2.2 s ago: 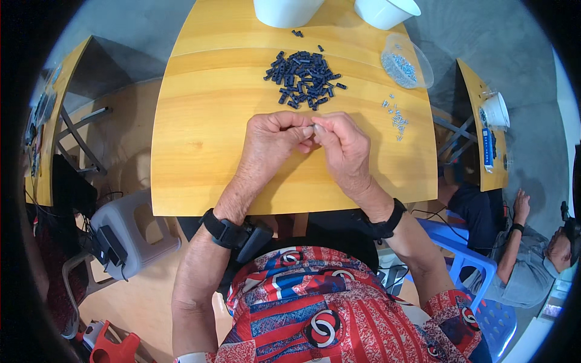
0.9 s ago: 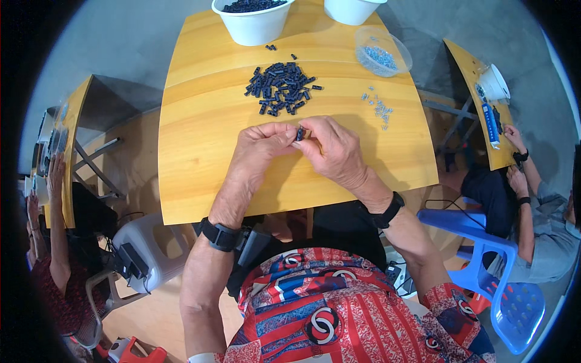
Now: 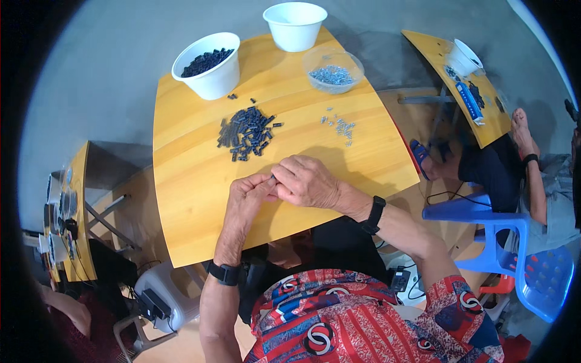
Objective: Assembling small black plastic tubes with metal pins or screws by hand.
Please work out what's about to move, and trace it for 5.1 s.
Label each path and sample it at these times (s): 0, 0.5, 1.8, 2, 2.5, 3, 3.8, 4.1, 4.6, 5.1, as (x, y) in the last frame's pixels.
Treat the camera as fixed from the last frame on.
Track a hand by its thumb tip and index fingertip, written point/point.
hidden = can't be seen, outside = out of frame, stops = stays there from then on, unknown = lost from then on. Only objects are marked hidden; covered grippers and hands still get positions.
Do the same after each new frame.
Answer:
left hand: (272, 181)/(279, 185) (271, 187)/(277, 188) (222, 178)/(217, 167) (232, 172)/(226, 159) (236, 173)/(231, 161) (237, 173)/(233, 161) (277, 178)/(279, 167) (279, 178)/(280, 168) (279, 172)/(280, 168) (290, 167)/(290, 167)
right hand: (279, 187)/(286, 183) (279, 199)/(289, 194) (420, 142)/(419, 131) (405, 140)/(398, 131) (281, 155)/(276, 150) (252, 164)/(250, 158) (290, 177)/(288, 167) (292, 179)/(292, 167) (291, 167)/(293, 163) (293, 160)/(296, 157)

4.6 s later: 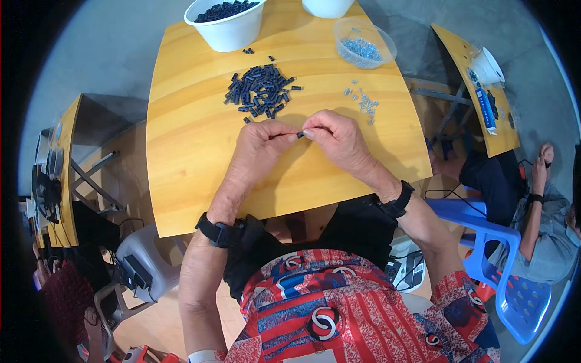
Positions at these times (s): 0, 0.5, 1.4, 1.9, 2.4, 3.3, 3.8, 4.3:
small black plastic tube: (300, 134) (301, 131) (304, 124) (305, 124) stops
left hand: (292, 140)/(293, 136) (306, 137)/(305, 136) (303, 128)/(306, 128) stops
right hand: (307, 136)/(309, 133) (310, 130)/(313, 127) (312, 134)/(311, 124) (352, 107)/(352, 102) (352, 93)/(355, 91) (353, 94)/(353, 86) (335, 115)/(337, 111) (335, 118)/(336, 113)

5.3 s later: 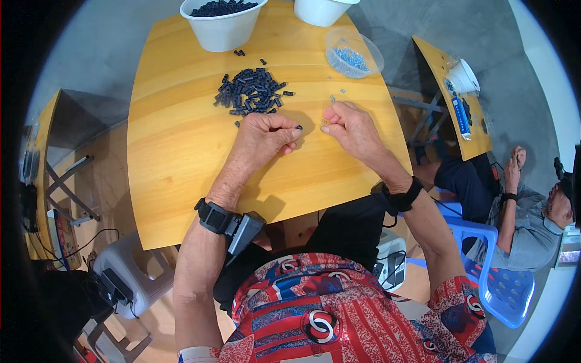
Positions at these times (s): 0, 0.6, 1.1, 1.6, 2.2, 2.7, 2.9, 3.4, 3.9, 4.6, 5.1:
left hand: (296, 132)/(298, 135) (298, 137)/(301, 136) (299, 140)/(301, 142) (299, 139)/(301, 141) (301, 141)/(301, 145) (299, 143)/(301, 147) (300, 142)/(300, 146) (299, 135)/(299, 140) stops
right hand: (325, 130)/(331, 122) (310, 132)/(308, 133) (308, 132)/(307, 133) (309, 132)/(308, 133) (306, 132)/(301, 119) (303, 134)/(300, 124) (304, 135)/(301, 124) (306, 129)/(302, 128) (305, 127)/(303, 129) (307, 130)/(301, 124) (310, 131)/(306, 125)

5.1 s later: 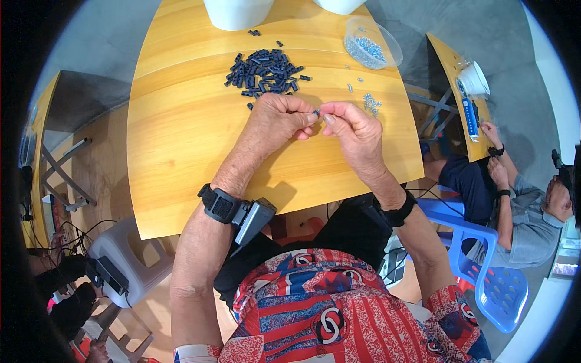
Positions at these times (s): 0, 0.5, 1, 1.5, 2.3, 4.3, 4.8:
small black plastic tube: (317, 113) (320, 129) (322, 147) (329, 161) (330, 163) (316, 116) (312, 114)
left hand: (314, 118)/(314, 123) (312, 125)/(312, 132) (316, 152)/(317, 152) (324, 169)/(324, 167) (323, 171)/(323, 167) (314, 121)/(315, 124) (309, 119)/(312, 123)
right hand: (326, 119)/(322, 111) (326, 124)/(320, 120) (314, 90)/(313, 92) (299, 82)/(295, 77) (297, 87)/(293, 83) (327, 114)/(327, 114) (319, 113)/(318, 112)

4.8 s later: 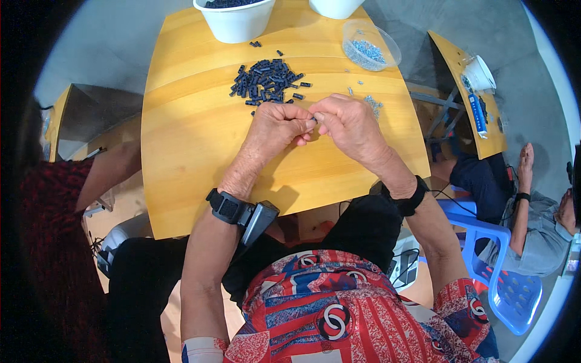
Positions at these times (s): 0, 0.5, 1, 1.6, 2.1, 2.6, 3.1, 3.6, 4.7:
small black plastic tube: (313, 119) (314, 119) (314, 121) (316, 124) (314, 122) (318, 126) (320, 134) (322, 141) (323, 143)
left hand: (310, 124)/(313, 127) (311, 124)/(312, 128) (311, 125)/(313, 128) (311, 128)/(312, 131) (311, 127)/(313, 131) (312, 131)/(313, 133) (310, 138)/(311, 141) (315, 144)/(316, 148) (316, 147)/(318, 150)
right hand: (319, 117)/(317, 116) (323, 115)/(322, 117) (322, 116)/(319, 121) (321, 122)/(323, 124) (321, 122)/(323, 124) (317, 144)/(331, 130) (314, 147)/(327, 143) (322, 157)/(339, 154) (322, 156)/(331, 154)

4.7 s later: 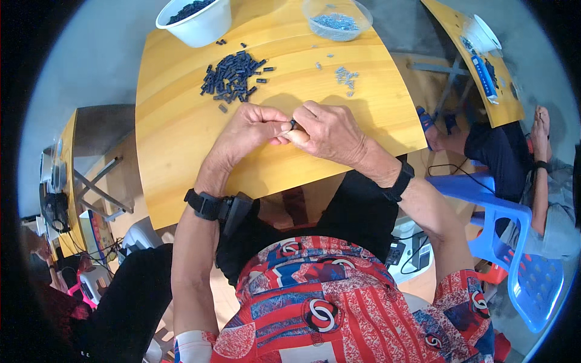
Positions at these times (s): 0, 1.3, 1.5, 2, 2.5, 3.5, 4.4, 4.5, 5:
small black plastic tube: (251, 90) (251, 90) (251, 90) (251, 90) (252, 91) hidden (286, 123) (286, 123) (281, 127)
left hand: (286, 129)/(291, 132) (278, 118)/(283, 119) (280, 120)/(285, 121) (275, 134)/(279, 132) (264, 138)/(269, 135) (281, 118)/(285, 111) (283, 129)/(286, 122) (282, 129)/(286, 123) (278, 132)/(283, 126)
right hand: (293, 138)/(303, 134) (423, 103)/(423, 94) (398, 102)/(390, 92) (271, 95)/(266, 88) (263, 91)/(256, 88) (294, 117)/(294, 111) (298, 126)/(296, 121) (299, 125)/(297, 119) (291, 128)/(286, 121)

